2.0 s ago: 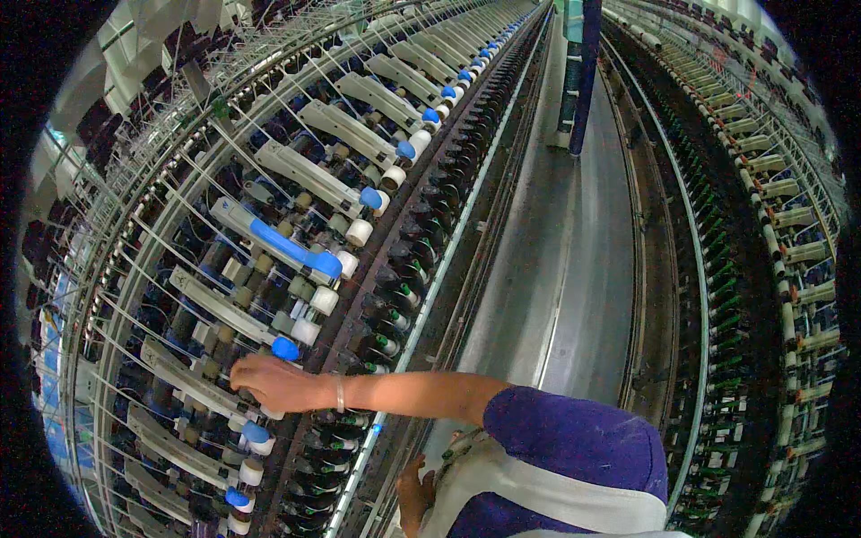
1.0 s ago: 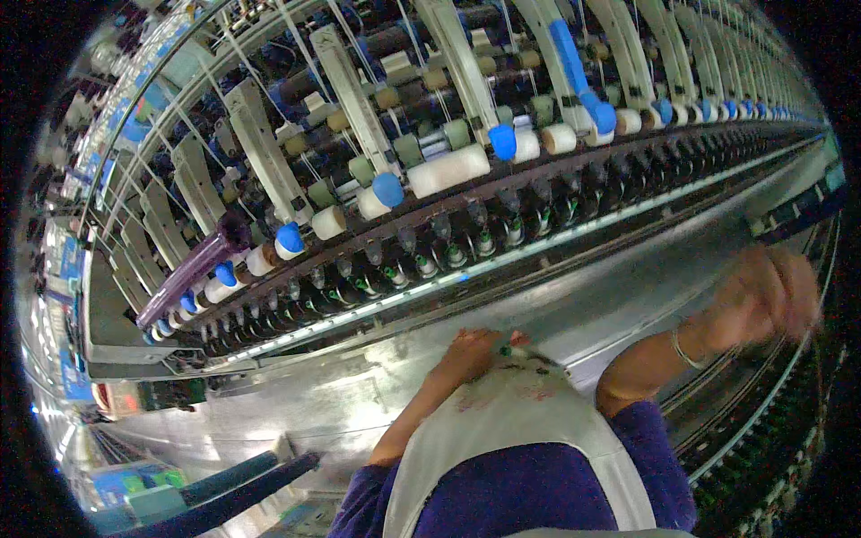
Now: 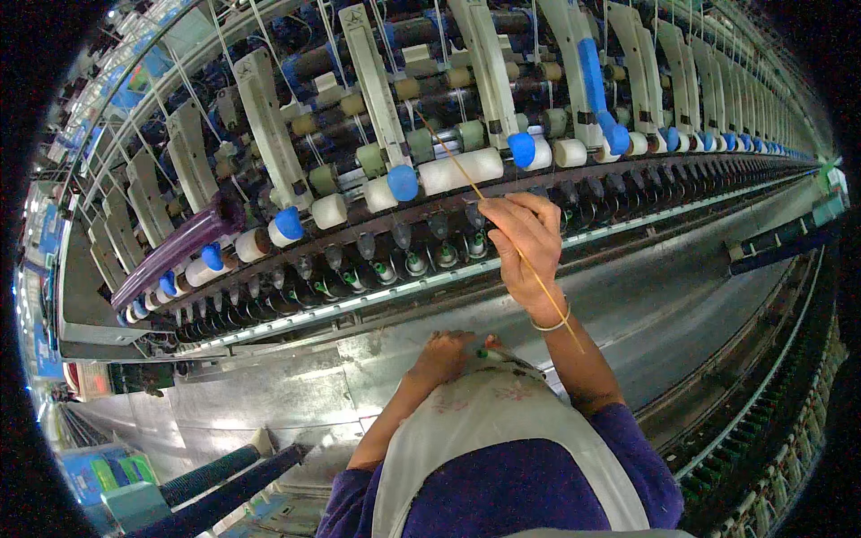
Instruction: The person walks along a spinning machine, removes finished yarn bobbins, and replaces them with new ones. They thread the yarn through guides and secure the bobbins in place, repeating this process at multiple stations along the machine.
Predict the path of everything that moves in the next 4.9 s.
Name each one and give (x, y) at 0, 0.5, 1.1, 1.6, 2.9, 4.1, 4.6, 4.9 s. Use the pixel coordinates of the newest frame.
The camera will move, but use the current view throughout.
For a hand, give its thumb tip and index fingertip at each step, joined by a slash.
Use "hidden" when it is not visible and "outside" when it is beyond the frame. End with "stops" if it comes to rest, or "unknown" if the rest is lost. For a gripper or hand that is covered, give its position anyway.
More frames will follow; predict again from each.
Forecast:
thin wooden stick: (500, 229) (502, 239) (469, 173) (431, 108) hidden hidden hidden hidden
small yarn bobbin on green tube: (447, 256) (447, 256) (447, 256) (447, 256) (440, 336) (486, 297) stops
left hand: (465, 356)/(471, 340) (472, 359)/(471, 336) (460, 358)/(467, 336) (463, 355)/(471, 334) (449, 326)/(446, 316) (480, 311)/(487, 296) (478, 314)/(472, 281) (465, 317)/(464, 283)
right hand: (488, 229)/(486, 205) (482, 227)/(478, 205) (413, 82)/(451, 103) (421, 71)/(482, 98) (794, 258)/(800, 260) (506, 313)/(505, 305) (502, 299)/(502, 298) (582, 233)/(582, 226)

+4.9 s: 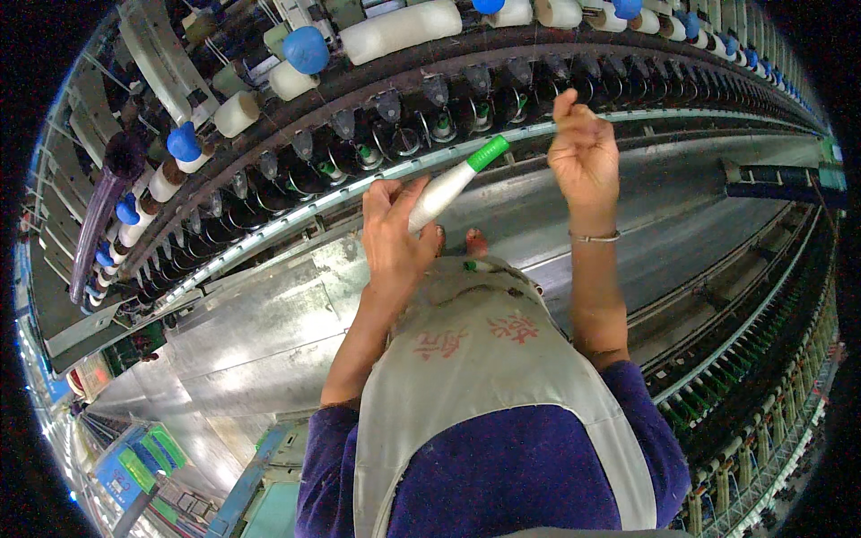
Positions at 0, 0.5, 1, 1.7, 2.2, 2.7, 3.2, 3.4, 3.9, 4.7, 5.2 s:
small yarn bobbin on green tube: (448, 188) (355, 231) (254, 270) (292, 251) (389, 135) (394, 174) (396, 144) (402, 139) hidden hidden (406, 141)
left hand: (427, 217)/(422, 176) (339, 249)/(335, 223) (221, 278)/(241, 259) (273, 245)/(275, 243) (404, 139)/(386, 121) (400, 189)/(399, 158) (402, 155)/(395, 135) (410, 144)/(409, 127) (423, 148)/(411, 119) (410, 25)/outside (426, 190)/(409, 164)
right hand: (576, 112)/(575, 104) (610, 121)/(605, 125) (400, 181)/(411, 173) (434, 157)/(424, 149) (485, 231)/(485, 225) (486, 231)/(486, 232) (490, 246)/(488, 244) (501, 199)/(497, 207) (297, 33)/(305, 58) (404, 177)/(407, 180) (467, 251)/(466, 248)

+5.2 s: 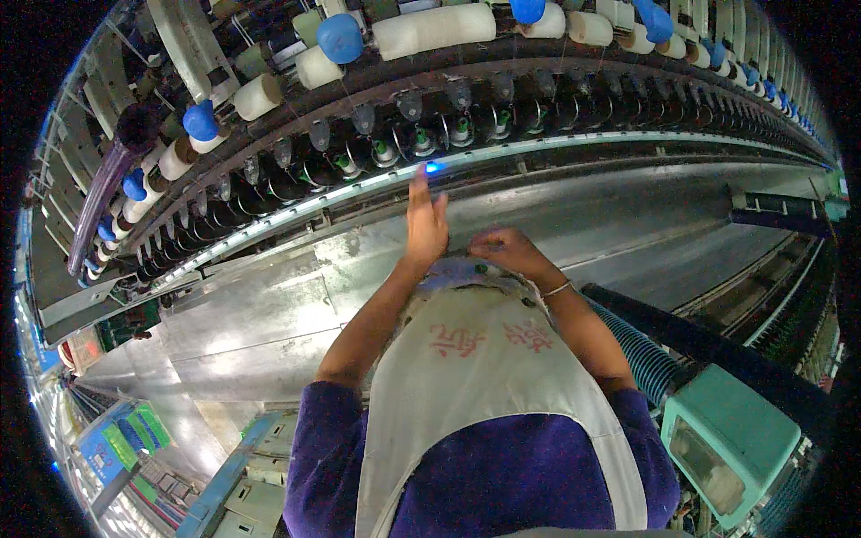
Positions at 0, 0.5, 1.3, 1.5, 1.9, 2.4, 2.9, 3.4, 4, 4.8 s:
small yarn bobbin on green tube: (422, 140) (457, 143) (430, 240) (428, 258) (429, 240) (268, 302) (307, 268) (315, 262) (307, 285) (257, 307)
left hand: (439, 190)/(424, 163) (457, 146)/(459, 132) (440, 274)/(417, 241) (415, 257)/(429, 261) (423, 264)/(414, 245) (282, 314)/(265, 305) (280, 263)/(295, 249) (307, 245)/(315, 241) (287, 278)/(295, 277) (242, 298)/(248, 297)
right hand: (474, 255)/(473, 252) (482, 216)/(487, 195) (480, 230)/(477, 230) (477, 219)/(475, 223) (476, 204)/(475, 194) (511, 251)/(513, 252) (519, 284)/(516, 287) (485, 284)/(488, 282) (494, 273)/(495, 271) (434, 183)/(433, 174)

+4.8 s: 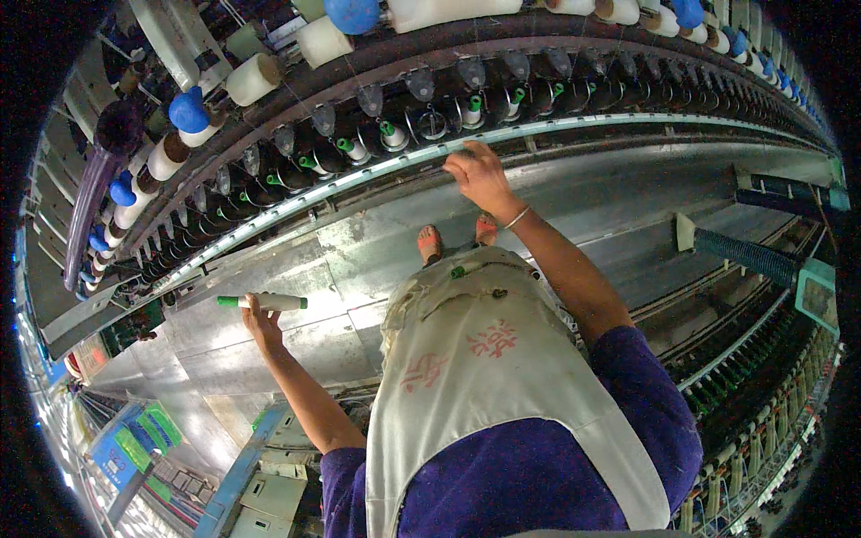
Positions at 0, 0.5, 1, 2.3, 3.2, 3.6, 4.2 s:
small yarn bobbin on green tube: (264, 301) (265, 288) (340, 223) hidden hidden hidden hidden
white clearer roller: (441, 9) (441, 9) (441, 9) (441, 9) (423, 103) (438, 97) (439, 8)
left hand: (248, 294)/(253, 292) (252, 276)/(256, 278) (333, 223)/(330, 217) (430, 108)/(422, 53) (448, 108)/(443, 69) (467, 103)/(460, 61) (484, 81)/(499, 31)
right hand: (445, 166)/(444, 156) (450, 147)/(442, 126) (559, 139)/(556, 134) (463, 83)/(453, 89) outside (474, 86)/(487, 80) (457, 270)/(459, 268)

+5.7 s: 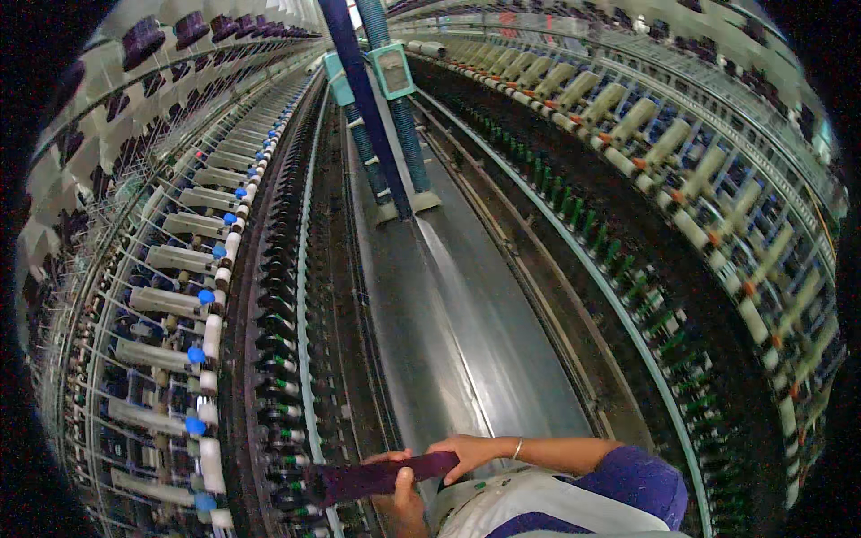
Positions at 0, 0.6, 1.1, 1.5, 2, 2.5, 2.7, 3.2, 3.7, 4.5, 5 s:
empty purple tube: (383, 476) (443, 255) (447, 166) (414, 126) (409, 112) (367, 102) (343, 103) (321, 97) (321, 69) (312, 69) hidden
left hand: (406, 474)/(379, 457) (384, 260)/(386, 254) (406, 184)/(408, 178) (393, 156)/(395, 151) (393, 146)/(387, 142) (360, 156)/(348, 162) (349, 125)/(345, 132) (333, 106)/(325, 110) (315, 81)/(314, 74) (325, 77)/(323, 76) (349, 77)/(349, 76)
right hand: (451, 485)/(428, 461) (474, 302)/(478, 290) (467, 207)/(473, 201) (430, 157)/(436, 155) (424, 134)/(428, 134) (384, 116)/(381, 118) (357, 117)/(353, 118) (347, 125)/(342, 125) (358, 114)/(358, 114) (369, 102)/(370, 103) (372, 88)/(372, 89)

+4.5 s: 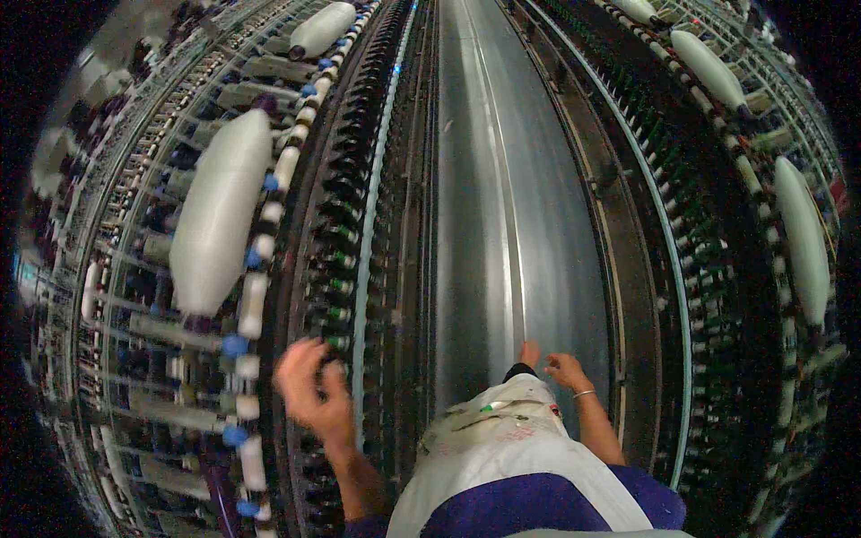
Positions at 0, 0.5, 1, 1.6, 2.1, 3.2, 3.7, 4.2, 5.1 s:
empty purple tube: hidden hidden hidden hidden hidden outside outside (385, 45) (328, 52)
large full white roving bobbin: (323, 30) (323, 30) (323, 30) (323, 30) (323, 30) (323, 30) (323, 30) (339, 38) (363, 9)
left hand: (332, 369)/(320, 357) (495, 172)/(493, 158) (407, 59)/(406, 51) (296, 32)/(292, 35) (301, 37)/(296, 41) outside outside (372, 38)/(361, 47) (339, 51)/(314, 55)
right hand: (544, 371)/(546, 358) (560, 203)/(558, 199) (466, 113)/(462, 113) (438, 73)/(433, 74) (430, 59)/(425, 62) outside (419, 8)/(411, 10) (369, 28)/(346, 28) (430, 24)/(413, 33)

